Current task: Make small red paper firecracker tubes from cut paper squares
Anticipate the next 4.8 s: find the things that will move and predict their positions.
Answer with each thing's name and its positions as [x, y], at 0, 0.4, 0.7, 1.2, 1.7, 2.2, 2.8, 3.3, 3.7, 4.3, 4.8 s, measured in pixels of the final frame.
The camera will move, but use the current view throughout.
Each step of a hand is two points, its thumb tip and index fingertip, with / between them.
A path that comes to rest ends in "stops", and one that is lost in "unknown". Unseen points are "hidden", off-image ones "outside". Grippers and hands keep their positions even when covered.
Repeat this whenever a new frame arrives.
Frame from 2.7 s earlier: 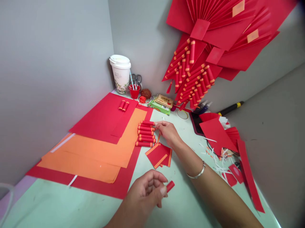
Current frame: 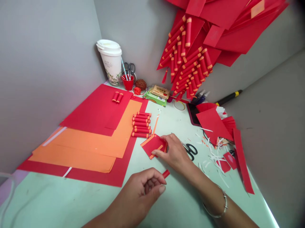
red paper square with orange borders: [152, 146] [151, 147] [159, 147] [165, 152] [169, 169] [153, 151] [140, 144] [139, 141] [139, 142] [141, 142] [142, 142]
black-handled scissors: [189, 149] [189, 149] [189, 149] [189, 149] [189, 149] [185, 145] [169, 165] [165, 169] stops
left hand: [166, 184]/[165, 188] [165, 182]/[164, 187] [147, 158]/[144, 154] [160, 163]/[155, 176] [165, 171]/[163, 167] [151, 153]/[152, 151] [143, 150]/[136, 152] [143, 149]/[137, 151] [144, 149]/[136, 155] [145, 149]/[133, 162] [146, 149]/[133, 163]
right hand: [155, 151]/[160, 140] [155, 150]/[160, 146] [164, 148]/[167, 147] [167, 153]/[168, 152] [167, 160]/[165, 159] [192, 153]/[187, 145] [175, 175]/[164, 157] [170, 179]/[159, 163] stops

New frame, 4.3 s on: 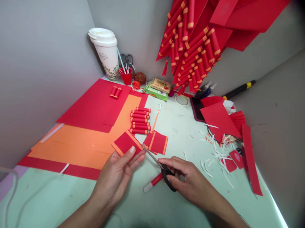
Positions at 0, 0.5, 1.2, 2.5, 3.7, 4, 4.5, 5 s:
red paper square with orange borders: [127, 144] [128, 144] [127, 144] [151, 157] [159, 151] [162, 149] [160, 151] [159, 153]
black-handled scissors: [163, 169] [163, 168] [163, 168] [188, 143] stops
left hand: [140, 148]/[127, 162] [141, 148]/[127, 163] [141, 147]/[129, 160] [154, 160]/[161, 160] [159, 165]/[159, 173] [159, 167]/[158, 167] [157, 164]/[155, 174] [162, 169]/[158, 177]
right hand: [168, 177]/[156, 162] [168, 177]/[156, 162] [167, 176]/[156, 163] [161, 169]/[165, 173] [168, 158]/[170, 164] [171, 155]/[173, 161] [171, 154]/[172, 163] [170, 156]/[170, 163]

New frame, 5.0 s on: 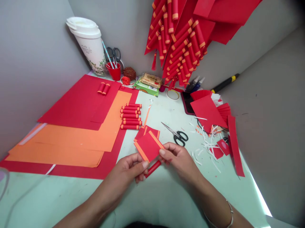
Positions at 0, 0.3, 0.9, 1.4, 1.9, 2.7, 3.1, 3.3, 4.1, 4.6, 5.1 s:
red paper square with orange borders: [150, 146] [168, 151] [149, 161] [150, 166] [150, 175] [147, 162] [141, 156] [139, 155] [129, 148] [122, 144] [115, 143]
black-handled scissors: [176, 135] [176, 135] [176, 135] [176, 135] [176, 135] [176, 135] [176, 135] [176, 135] [175, 136] [168, 142] [154, 163]
left hand: [152, 161]/[149, 169] [141, 149]/[148, 155] [146, 155]/[149, 153] [148, 158]/[148, 159] [147, 160]/[147, 166] [152, 169]/[152, 160] [151, 163]/[149, 170] [148, 160]/[148, 161] unknown
right hand: [160, 148]/[161, 156] [167, 149]/[164, 151] [165, 147]/[162, 147] [158, 153]/[159, 155] [156, 160]/[157, 161] [156, 154]/[160, 156] [154, 158]/[157, 160] [153, 158]/[155, 164] [180, 144]/[176, 134] [171, 153]/[169, 139] [159, 172]/[151, 156]

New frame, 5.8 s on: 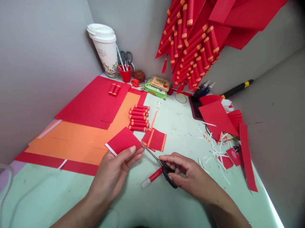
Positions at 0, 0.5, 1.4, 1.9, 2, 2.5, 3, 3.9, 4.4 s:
red paper square with orange borders: [123, 142] [124, 143] [124, 143] [124, 143] [124, 143] [124, 143] [125, 143] [140, 152] [155, 168]
black-handled scissors: [163, 166] [163, 166] [162, 166] [162, 166] [162, 166] [161, 166] [174, 151] [172, 146] [176, 148]
left hand: [138, 147]/[136, 145] [140, 147]/[137, 144] [140, 147]/[137, 144] [140, 148]/[137, 144] [140, 147]/[137, 144] [140, 147]/[137, 145] [140, 147]/[138, 145] [150, 157]/[148, 167] [164, 176]/[161, 178]
right hand: [167, 177]/[158, 161] [167, 177]/[157, 160] [164, 176]/[156, 161] [163, 174]/[156, 161] [163, 174]/[156, 161] [164, 174]/[155, 161] [176, 156]/[170, 145] [176, 149]/[170, 139] [165, 162]/[165, 142]

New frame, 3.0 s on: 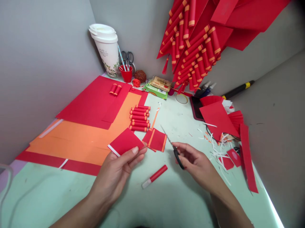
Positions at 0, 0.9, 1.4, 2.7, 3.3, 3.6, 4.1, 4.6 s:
red paper square with orange borders: [126, 143] [141, 152] [155, 168] [151, 156] [143, 166] [140, 160] [135, 158] [133, 156]
black-handled scissors: [175, 151] [173, 146] [175, 147] [175, 147] [164, 154] [157, 159] [156, 169] [154, 166]
left hand: [141, 147]/[139, 144] [151, 157]/[149, 167] [165, 177]/[161, 178] [156, 162]/[156, 161] [152, 156]/[157, 155] [144, 148]/[145, 145] [135, 144]/[135, 138] [135, 142]/[136, 138]
right hand: [177, 157]/[171, 145] [177, 149]/[171, 139] [166, 162]/[166, 142] [168, 159]/[167, 143] [167, 167]/[158, 147] [164, 166]/[153, 150] [157, 184]/[150, 161] [158, 181]/[150, 161]

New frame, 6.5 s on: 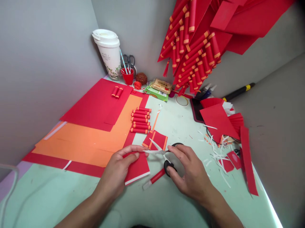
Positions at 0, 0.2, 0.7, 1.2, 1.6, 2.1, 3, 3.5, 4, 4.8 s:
red paper square with orange borders: [137, 168] [138, 170] [141, 173] [138, 169] [141, 173] [150, 176] [167, 153] [166, 154] [167, 154] [166, 158]
black-handled scissors: [164, 154] [167, 153] [167, 159] [169, 154] [168, 160] [165, 165] [183, 145] stops
left hand: [144, 154]/[143, 149] [144, 152]/[145, 150] [153, 157]/[149, 162] [144, 148]/[143, 152] [144, 148]/[145, 155] [144, 150]/[146, 157] [146, 162]/[141, 166] [147, 162]/[142, 170] [148, 151]/[149, 157] [153, 158]/[148, 160]
right hand: [171, 166]/[168, 148] [174, 165]/[170, 147] [174, 168]/[167, 153] [177, 165]/[172, 149] [163, 175]/[164, 150] [156, 183]/[162, 149] [175, 156]/[178, 139] [174, 156]/[176, 139] [175, 156]/[178, 139] [175, 159]/[177, 140]

